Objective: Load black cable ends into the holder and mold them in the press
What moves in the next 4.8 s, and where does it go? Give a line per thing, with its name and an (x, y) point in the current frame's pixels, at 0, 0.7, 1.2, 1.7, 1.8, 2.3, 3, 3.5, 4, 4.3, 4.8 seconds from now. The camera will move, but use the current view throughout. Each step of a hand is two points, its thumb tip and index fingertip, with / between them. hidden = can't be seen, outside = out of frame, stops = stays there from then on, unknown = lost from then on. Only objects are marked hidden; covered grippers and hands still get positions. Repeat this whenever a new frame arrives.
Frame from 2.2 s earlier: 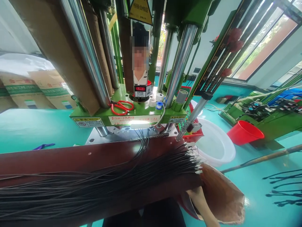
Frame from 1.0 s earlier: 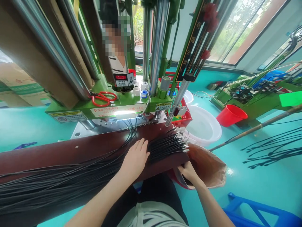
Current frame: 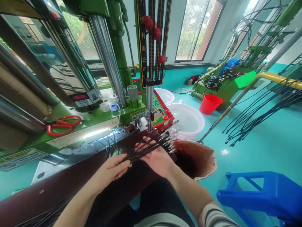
black cable bunch with metal tips: (138, 153) (145, 175) (140, 168) (155, 144) (158, 142) (157, 141) (159, 140) (160, 138) (163, 140) (161, 141) (177, 153)
left hand: (131, 160)/(130, 167) (147, 199)/(146, 200) (144, 162)/(146, 165) (160, 141)/(161, 148) (160, 141)/(160, 150) (161, 139)/(160, 148) (161, 137)/(158, 147) (160, 136)/(161, 142) (159, 139)/(157, 147) (159, 140)/(158, 149) (153, 133)/(152, 127)
right hand: (152, 149)/(145, 140) (144, 159)/(136, 168) (137, 154)/(131, 156) (171, 126)/(162, 128) (174, 123)/(167, 124) (167, 128)/(160, 123) (168, 125)/(163, 122) (167, 128)/(167, 128) (173, 125)/(172, 126) (164, 131)/(157, 129) (171, 151)/(160, 159)

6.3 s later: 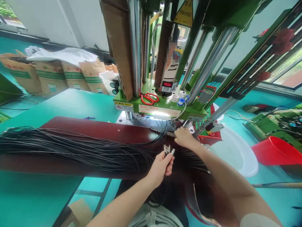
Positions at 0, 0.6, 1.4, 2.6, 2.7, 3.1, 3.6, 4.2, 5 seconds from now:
metal cable holder bar: (164, 133) (189, 151) (189, 149) (187, 150) (188, 150) (188, 150) (187, 151) (186, 151) (182, 151)
black cable bunch with metal tips: (165, 161) (182, 170) (184, 169) (183, 171) (177, 163) (182, 169) (181, 169) (180, 170) (177, 169)
left hand: (173, 152)/(172, 158) (193, 170)/(187, 170) (192, 169)/(186, 170) (190, 164)/(186, 169) (184, 157)/(182, 159) (189, 162)/(185, 166) (185, 154)/(185, 158) (184, 157)/(183, 160) (181, 152)/(176, 157)
right hand: (177, 137)/(177, 136) (196, 161)/(188, 155) (195, 164)/(189, 155) (194, 167)/(190, 155) (195, 166)/(191, 155) (195, 167)/(190, 156) (194, 166)/(189, 156) (195, 168)/(189, 157) (193, 169)/(187, 158)

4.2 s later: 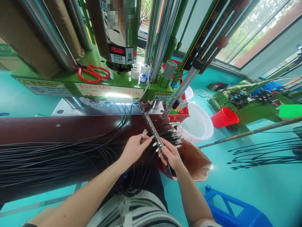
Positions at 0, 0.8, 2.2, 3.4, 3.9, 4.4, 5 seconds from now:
metal cable holder bar: (154, 133) (149, 134) hidden (148, 133) (145, 135) (145, 125) (121, 126)
black cable bunch with metal tips: (148, 153) (145, 153) (142, 150) (143, 153) (142, 152) (147, 142) (133, 141)
left hand: (151, 139)/(150, 142) (147, 135)/(142, 141) (173, 172)/(165, 159) (139, 131)/(132, 138) (139, 131)/(134, 138) (135, 149)/(139, 145) (112, 115)/(115, 114)

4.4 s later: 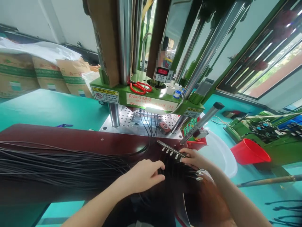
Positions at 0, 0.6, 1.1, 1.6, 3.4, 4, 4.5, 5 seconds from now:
metal cable holder bar: (171, 149) (149, 148) stops
metal cable holder bar: (149, 113) hidden hidden hidden hidden (154, 119) (157, 135) (153, 134)
black cable bunch with molded plugs: (151, 132) (151, 132) (151, 132) (151, 132) (155, 138) (148, 177) (111, 139) (89, 118)
black cable bunch with metal tips: (168, 168) (151, 163) stops
left hand: (162, 173)/(164, 169) (142, 136)/(144, 136) (142, 141)/(144, 141) (140, 140)/(142, 140) (160, 128)/(162, 129) (154, 176)/(156, 183) unknown
right hand: (181, 159)/(178, 156) (159, 143)/(157, 143) unknown

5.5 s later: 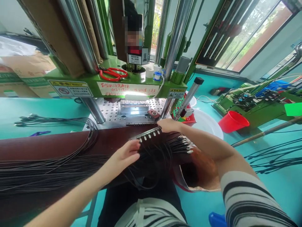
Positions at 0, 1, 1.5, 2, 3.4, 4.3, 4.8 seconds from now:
black cable bunch with metal tips: (152, 151) (144, 122) (143, 119) (145, 123) (144, 125) stops
left hand: (139, 159)/(138, 144) (147, 116)/(147, 117) (145, 110)/(145, 111) (130, 110)/(127, 107) unknown
right hand: (164, 129)/(161, 128) (146, 98)/(147, 96) unknown

